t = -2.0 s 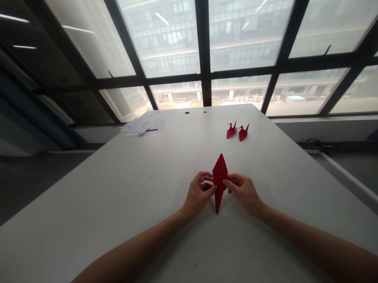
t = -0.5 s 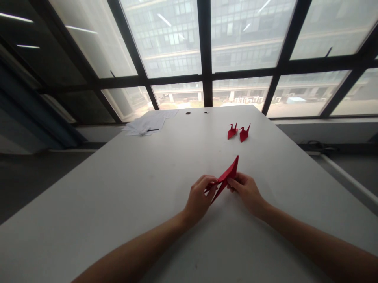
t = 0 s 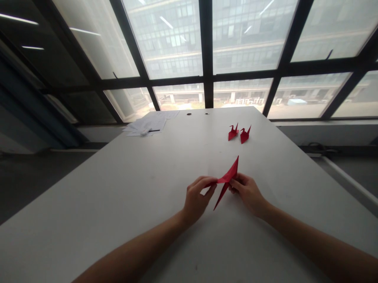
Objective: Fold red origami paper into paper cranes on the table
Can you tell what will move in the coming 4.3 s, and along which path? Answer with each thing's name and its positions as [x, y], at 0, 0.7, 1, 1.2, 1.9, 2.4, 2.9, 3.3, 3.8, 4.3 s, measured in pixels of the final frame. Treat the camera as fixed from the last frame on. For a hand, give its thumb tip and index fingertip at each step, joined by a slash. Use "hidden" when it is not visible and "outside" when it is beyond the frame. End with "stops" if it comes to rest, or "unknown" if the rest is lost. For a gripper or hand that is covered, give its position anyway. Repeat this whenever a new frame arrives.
red origami paper crane: [228, 178] [223, 185] [223, 185] [224, 185] [231, 193] [230, 195] [226, 188] [220, 180] [218, 180] [215, 178]
left hand: [216, 185]/[218, 182] [219, 187]/[213, 177] [221, 186]/[219, 186] [222, 189]/[223, 187] [228, 195]/[226, 189] [228, 195]/[227, 199] [225, 188]/[224, 196] [220, 183]/[221, 185] [222, 186]/[222, 187] [220, 184]/[217, 180]
right hand: [229, 179]/[228, 181] [223, 194]/[217, 189] [223, 191]/[219, 188] [224, 189]/[220, 186] [226, 184]/[225, 187] [227, 180]/[227, 185] [225, 181]/[223, 187] [228, 179]/[226, 175] [225, 186]/[226, 187] [225, 188]/[224, 189]

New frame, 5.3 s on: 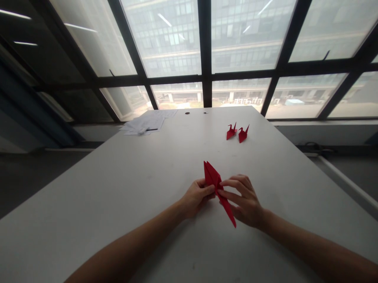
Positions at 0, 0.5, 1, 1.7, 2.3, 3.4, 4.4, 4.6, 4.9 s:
red origami paper crane: [213, 179] [216, 184] [217, 187] [222, 192] [219, 187] [220, 184] [220, 195] stops
left hand: [216, 187]/[218, 185] [221, 198]/[221, 194] [224, 200]/[226, 195] [227, 205]/[225, 204] [226, 199]/[225, 198] [219, 185]/[220, 187] [221, 188]/[217, 183] stops
right hand: [225, 200]/[218, 193] [227, 191]/[224, 193] [223, 186]/[225, 187] [227, 184]/[227, 189] [227, 180]/[223, 177] [224, 182]/[225, 193] [226, 180]/[226, 180] [224, 183]/[223, 183] [224, 185]/[222, 184]

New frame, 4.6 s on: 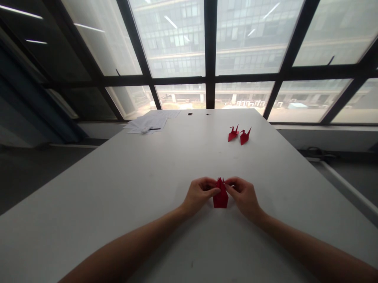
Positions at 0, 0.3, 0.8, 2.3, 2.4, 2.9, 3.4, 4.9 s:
left hand: [221, 190]/[218, 185] [222, 189]/[219, 184] [221, 189]/[218, 184] [219, 185]/[216, 190] [218, 183]/[215, 187] [216, 180]/[219, 181] [216, 184]/[218, 175] [214, 184]/[214, 184]
right hand: [224, 184]/[224, 184] [225, 186]/[223, 185] [222, 187]/[221, 190] [218, 195]/[217, 200] [217, 196]/[218, 200] [221, 189]/[220, 193] stops

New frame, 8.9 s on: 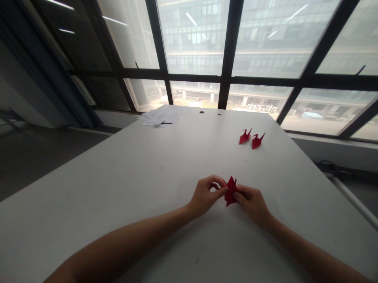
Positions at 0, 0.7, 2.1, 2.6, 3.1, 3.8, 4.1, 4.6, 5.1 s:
red origami paper crane: [231, 192] [230, 192] [230, 193] [231, 191] [228, 186] [228, 184] [232, 181] [230, 186] [231, 186]
left hand: [229, 189]/[226, 188] [229, 187]/[228, 183] [228, 187]/[226, 189] [228, 185]/[227, 182] [229, 189]/[225, 189] [231, 191]/[228, 183] [229, 186]/[229, 178] [230, 189]/[225, 177] [231, 191]/[224, 177]
right hand: [233, 193]/[230, 195] [233, 194]/[230, 195] [232, 193]/[229, 196] [233, 192]/[230, 194] [232, 191]/[226, 189] [234, 189]/[236, 188] [237, 189]/[239, 189] [235, 192]/[236, 189] [235, 191]/[238, 186]

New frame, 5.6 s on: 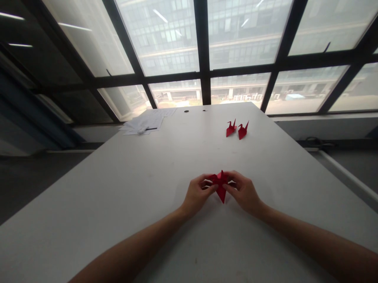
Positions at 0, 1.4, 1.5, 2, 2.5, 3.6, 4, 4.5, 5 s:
red origami paper crane: [221, 185] [220, 188] [220, 189] [219, 191] [220, 187] [220, 180] [246, 150] [256, 133] [254, 135]
left hand: [219, 185]/[218, 178] [219, 184]/[218, 186] [220, 185]/[219, 188] [220, 187]/[218, 190] [217, 182]/[216, 188] [220, 186]/[215, 168] [211, 183]/[211, 169] [211, 185]/[213, 175] [211, 185]/[214, 178]
right hand: [223, 184]/[221, 175] [221, 186]/[222, 187] [221, 186]/[223, 189] [221, 186]/[224, 190] [223, 183]/[227, 188] [223, 180]/[224, 182] [249, 144]/[251, 143] [257, 129]/[260, 129] [258, 131]/[260, 129]

